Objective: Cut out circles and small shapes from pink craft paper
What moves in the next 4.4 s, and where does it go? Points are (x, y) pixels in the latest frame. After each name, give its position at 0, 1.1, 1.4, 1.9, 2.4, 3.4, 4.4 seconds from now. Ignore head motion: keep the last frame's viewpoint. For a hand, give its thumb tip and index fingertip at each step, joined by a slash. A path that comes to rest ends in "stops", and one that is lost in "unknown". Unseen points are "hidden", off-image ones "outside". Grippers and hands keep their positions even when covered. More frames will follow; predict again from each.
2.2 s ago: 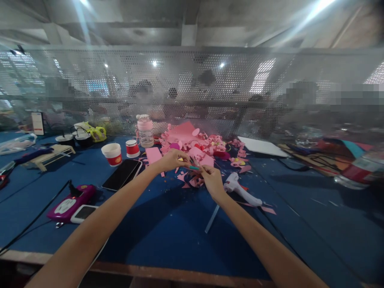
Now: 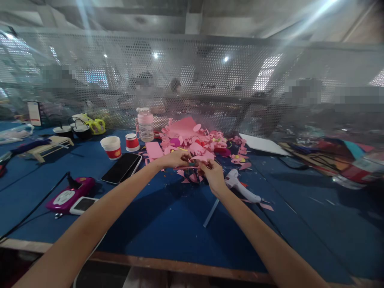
teal pen-like craft tool: (190, 164) (188, 165) (186, 163) (183, 154) (186, 161) (192, 149) (175, 137)
left hand: (190, 166)/(192, 163) (189, 167)/(191, 161) (187, 171)/(194, 165) (187, 162)/(190, 155) (183, 168)/(197, 163) (189, 151)/(188, 157) (182, 136)/(195, 143)
right hand: (198, 161)/(201, 164) (219, 153)/(206, 158) (194, 165)/(199, 171) (204, 158)/(207, 167) (201, 160)/(204, 169) (200, 159)/(202, 168) (209, 156)/(207, 163)

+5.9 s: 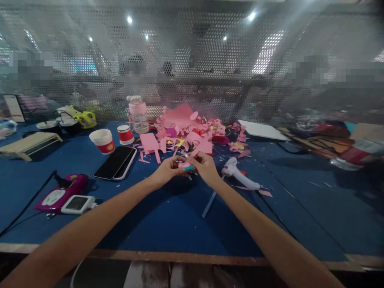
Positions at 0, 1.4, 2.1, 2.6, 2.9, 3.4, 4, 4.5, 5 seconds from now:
teal pen-like craft tool: (188, 169) (186, 167) (185, 167) (183, 164) (184, 164) (179, 157) (179, 157) (178, 167) (179, 160)
long pink paper strip: (193, 155) (205, 163) (204, 162) (203, 163) (198, 161) (202, 160) (195, 175) (190, 167) (194, 171)
left hand: (189, 170)/(187, 161) (186, 166)/(181, 158) (185, 168)/(184, 156) (184, 165)/(183, 159) (185, 165)/(185, 160) (181, 158)/(180, 154) (180, 158)/(180, 156) (184, 163)/(185, 158) (182, 160)/(184, 155)
right hand: (188, 157)/(186, 156) (187, 158)/(190, 161) (185, 159)/(191, 161) (188, 158)/(187, 155) (188, 160)/(186, 152) (189, 156)/(190, 154) (192, 155)/(218, 133) (182, 160)/(189, 161) (183, 161)/(187, 165)

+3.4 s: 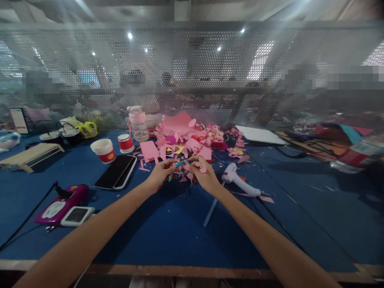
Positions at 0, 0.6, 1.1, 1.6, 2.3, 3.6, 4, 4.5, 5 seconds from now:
teal pen-like craft tool: (178, 165) (178, 165) (177, 175) (178, 168) (181, 175) (181, 172) (179, 168) (174, 162) (178, 166)
long pink paper strip: (200, 167) (194, 182) (189, 174) (193, 178) (199, 183) (194, 176) (195, 177) (193, 175) (197, 180)
left hand: (180, 166)/(179, 162) (179, 166)/(179, 164) (183, 170)/(185, 166) (181, 168)/(183, 162) (181, 175)/(183, 164) (182, 172)/(184, 162) (180, 168)/(182, 164) (176, 162)/(176, 159) (179, 166)/(180, 161)
right hand: (188, 164)/(189, 161) (191, 163)/(215, 141) (181, 168)/(189, 168) (182, 169)/(186, 173) (183, 168)/(185, 172) (184, 169)/(179, 165) (183, 170)/(180, 164) (184, 169)/(184, 164) (184, 168)/(181, 164)

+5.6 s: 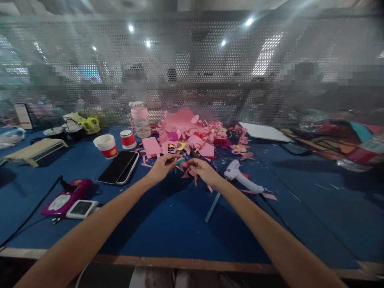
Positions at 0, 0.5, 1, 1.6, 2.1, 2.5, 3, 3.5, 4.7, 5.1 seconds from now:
teal pen-like craft tool: (179, 162) (183, 163) (183, 170) (184, 169) (185, 171) (184, 171) (183, 166) (183, 167) (186, 170) (190, 180)
long pink paper strip: (205, 181) (204, 180) (211, 192) (210, 193) (210, 193) stops
left hand: (181, 162)/(183, 157) (185, 165)/(186, 159) (184, 171)/(186, 162) (182, 170)/(186, 161) (185, 169)/(186, 167) (184, 169)/(183, 163) (183, 166)/(182, 160) (184, 167)/(184, 166) (185, 169)/(184, 160) (189, 178)/(185, 162)
right hand: (189, 167)/(186, 165) (184, 167)/(189, 169) (186, 164)/(189, 167) (186, 163)/(182, 165) (187, 163)/(186, 172) (187, 161)/(188, 169) (187, 164)/(189, 170) (187, 162)/(187, 171) (188, 161)/(191, 170) (183, 169)/(188, 175)

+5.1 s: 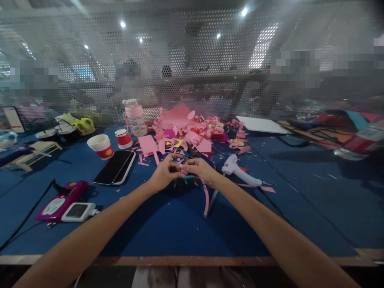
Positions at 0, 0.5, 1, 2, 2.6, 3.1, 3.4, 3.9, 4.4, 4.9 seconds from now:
teal pen-like craft tool: (187, 177) (188, 174) (187, 172) (180, 161) (178, 159) (177, 159) (180, 162) (176, 158) (174, 156) (179, 160)
left hand: (186, 175)/(182, 159) (188, 174)/(183, 160) (185, 170)/(182, 160) (182, 161)/(178, 162) (180, 161)/(180, 163) (179, 158)/(179, 159) (181, 161)/(183, 157) (179, 159)/(177, 159) (176, 156)/(172, 164) (179, 160)/(176, 165)
right hand: (179, 166)/(185, 172) (181, 166)/(187, 172) (184, 157)/(188, 168) (180, 169)/(184, 167) (182, 163)/(184, 171) (181, 167)/(183, 169) (182, 163)/(181, 166) (184, 162)/(186, 170) (182, 164)/(187, 174) (184, 157)/(184, 166)

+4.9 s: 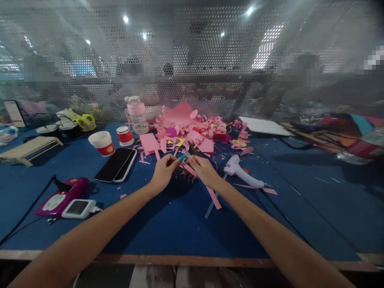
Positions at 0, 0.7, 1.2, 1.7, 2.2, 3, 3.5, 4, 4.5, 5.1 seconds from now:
long pink paper strip: (209, 190) (215, 200) (216, 203) (216, 205) (215, 206) (183, 162) (184, 163) stops
right hand: (187, 156)/(186, 165) (184, 156)/(188, 170) (183, 158)/(186, 169) (183, 158)/(187, 169) (181, 160)/(183, 169) (182, 160)/(184, 170) (182, 159)/(186, 170) (182, 160)/(187, 171) (184, 159)/(187, 172) (180, 167)/(183, 169)

